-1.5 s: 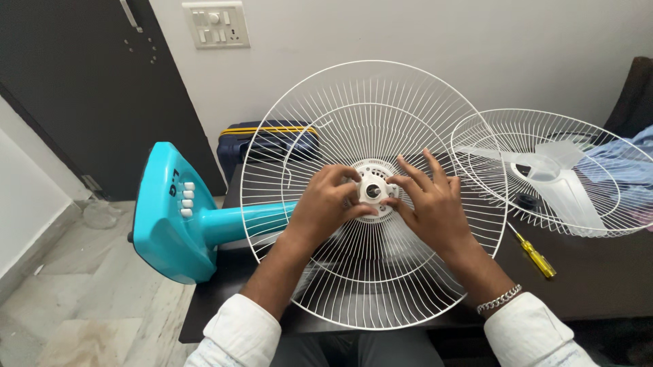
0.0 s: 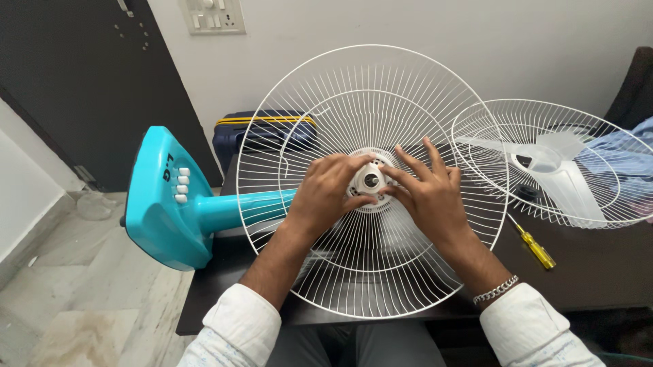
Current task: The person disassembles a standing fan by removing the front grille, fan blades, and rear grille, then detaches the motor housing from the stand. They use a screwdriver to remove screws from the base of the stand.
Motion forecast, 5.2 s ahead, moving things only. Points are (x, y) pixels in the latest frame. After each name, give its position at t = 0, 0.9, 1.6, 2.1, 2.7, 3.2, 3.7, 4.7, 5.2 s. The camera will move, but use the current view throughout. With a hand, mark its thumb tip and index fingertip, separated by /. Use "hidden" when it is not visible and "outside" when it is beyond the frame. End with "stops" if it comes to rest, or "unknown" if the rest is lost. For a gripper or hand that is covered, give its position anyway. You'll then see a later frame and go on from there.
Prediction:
white plastic lock nut: (370, 180) (368, 181) (364, 179) (357, 178) (376, 183) stops
white wire rear grille with open hub: (371, 181) (370, 182) (367, 180) (364, 180) (383, 193) (391, 194) (385, 191) stops
turquoise fan stand with white motor: (250, 209) (250, 212) (249, 210) (247, 204) (255, 227) (261, 225) (249, 227) (246, 235) (246, 235)
left hand: (375, 207)/(366, 160) (377, 206)/(369, 166) (372, 203)/(370, 169) (370, 200)/(355, 170) (400, 201)/(372, 177) (404, 202)/(385, 170) (386, 203)/(384, 164) (399, 199)/(375, 169) (385, 211)/(403, 167)
right hand: (384, 195)/(385, 170) (423, 181)/(417, 159) (419, 223)/(414, 206) (407, 231)/(402, 217) (413, 219)/(412, 208) (453, 189)/(454, 184) (496, 139)/(513, 115) (395, 224)/(398, 163) (401, 227)/(395, 165)

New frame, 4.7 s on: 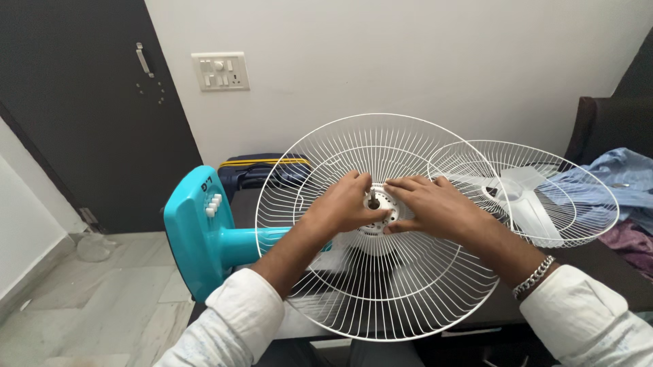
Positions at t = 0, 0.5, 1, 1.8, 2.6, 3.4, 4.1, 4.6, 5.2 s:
left hand: (388, 217)/(367, 193) (376, 228)/(390, 191) (374, 224)/(378, 183) (377, 225)/(388, 189) (369, 227)/(380, 186) (370, 229)/(385, 188) (384, 225)/(367, 185) (378, 225)/(373, 188) (378, 229)/(385, 180)

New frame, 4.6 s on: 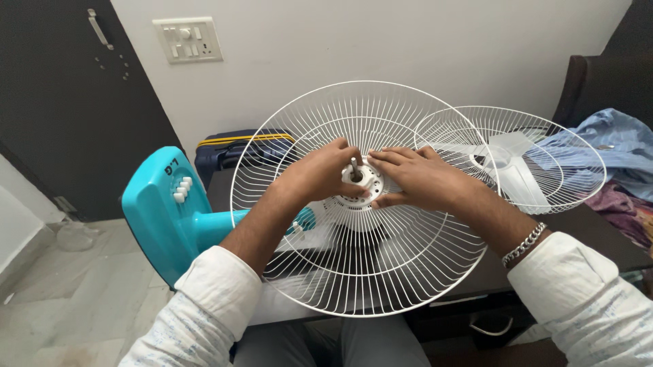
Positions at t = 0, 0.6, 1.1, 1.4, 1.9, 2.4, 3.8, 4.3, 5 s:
left hand: (365, 198)/(358, 159) (365, 201)/(370, 150) (366, 197)/(322, 185) (361, 201)/(369, 158) (378, 182)/(336, 182) (353, 202)/(369, 157) (365, 206)/(348, 161) (376, 185)/(344, 176) (360, 190)/(363, 155)

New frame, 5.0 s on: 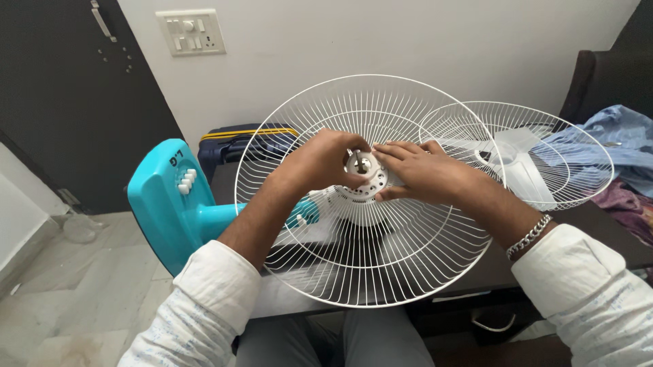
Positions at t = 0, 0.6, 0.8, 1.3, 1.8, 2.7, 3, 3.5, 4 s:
white plastic lock nut: (359, 165) (333, 140) (332, 146) (362, 137) (418, 101) (476, 189) stops
white wire rear grille with open hub: (363, 177) (359, 174) (362, 173) (362, 173) (364, 171) (356, 167) (353, 166) (361, 172) (367, 170)
left hand: (362, 184)/(366, 149) (338, 157)/(328, 130) (339, 162)/(329, 132) (367, 159)/(363, 110) (362, 177)/(352, 152) (352, 178)/(347, 156) (350, 179)/(345, 156) (259, 157)/(227, 140) (227, 153)/(232, 144)
right hand: (378, 202)/(378, 153) (378, 188)/(378, 145) (378, 176)/(376, 134) (373, 141)/(362, 131) (428, 112)/(419, 107) (492, 156)/(490, 149) (509, 123)/(468, 131) (477, 145)/(477, 130) (488, 148)/(470, 129)

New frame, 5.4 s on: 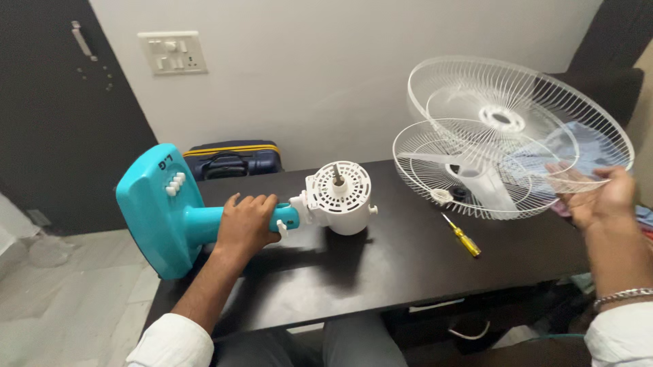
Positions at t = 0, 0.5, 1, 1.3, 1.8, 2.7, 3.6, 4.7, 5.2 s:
white wire rear grille with open hub: (502, 120) (474, 160) (474, 161) (464, 157) stops
turquoise fan stand with white motor: (238, 222) (244, 214) (242, 212) (245, 208) (238, 205) (233, 199) (240, 208) stops
left hand: (274, 233)/(273, 208) (279, 225)/(276, 202) (283, 221)/(281, 197) (282, 218)/(285, 192) (275, 214)/(277, 190) (268, 203)/(275, 187) (283, 220)/(286, 190) (293, 222)/(286, 190) (293, 221)/(284, 187)
right hand: (601, 169)/(578, 166) (546, 187)/(540, 184) (546, 171)/(550, 168) (455, 172)/(487, 145) (350, 219)/(364, 156) (345, 228)/(353, 188) (357, 205)/(382, 165) (365, 182)/(373, 164) (370, 178)/(367, 162)

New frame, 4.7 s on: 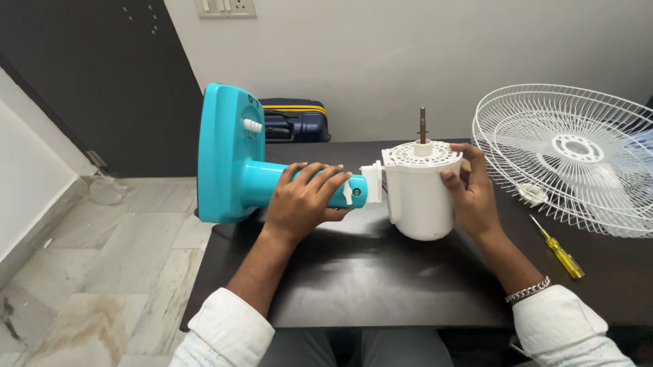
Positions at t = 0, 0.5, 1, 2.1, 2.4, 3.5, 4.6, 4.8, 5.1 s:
turquoise fan stand with white motor: (296, 188) (295, 189) (295, 187) (294, 186) (290, 189) (293, 187) (300, 172) stops
left hand: (350, 207)/(346, 172) (351, 208)/(345, 168) (351, 208)/(341, 167) (350, 193)/(348, 161) (346, 198)/(343, 166) (350, 194)/(349, 169) (332, 175)/(339, 164) (231, 154)/(256, 159) (222, 187)/(197, 145)
right hand: (443, 170)/(454, 147) (449, 166)/(444, 144) (446, 170)/(439, 150) (435, 177)/(436, 150) (432, 185)/(439, 149) (437, 184)/(450, 145) (443, 179)/(426, 167) (434, 185)/(427, 168) (408, 218)/(417, 187)

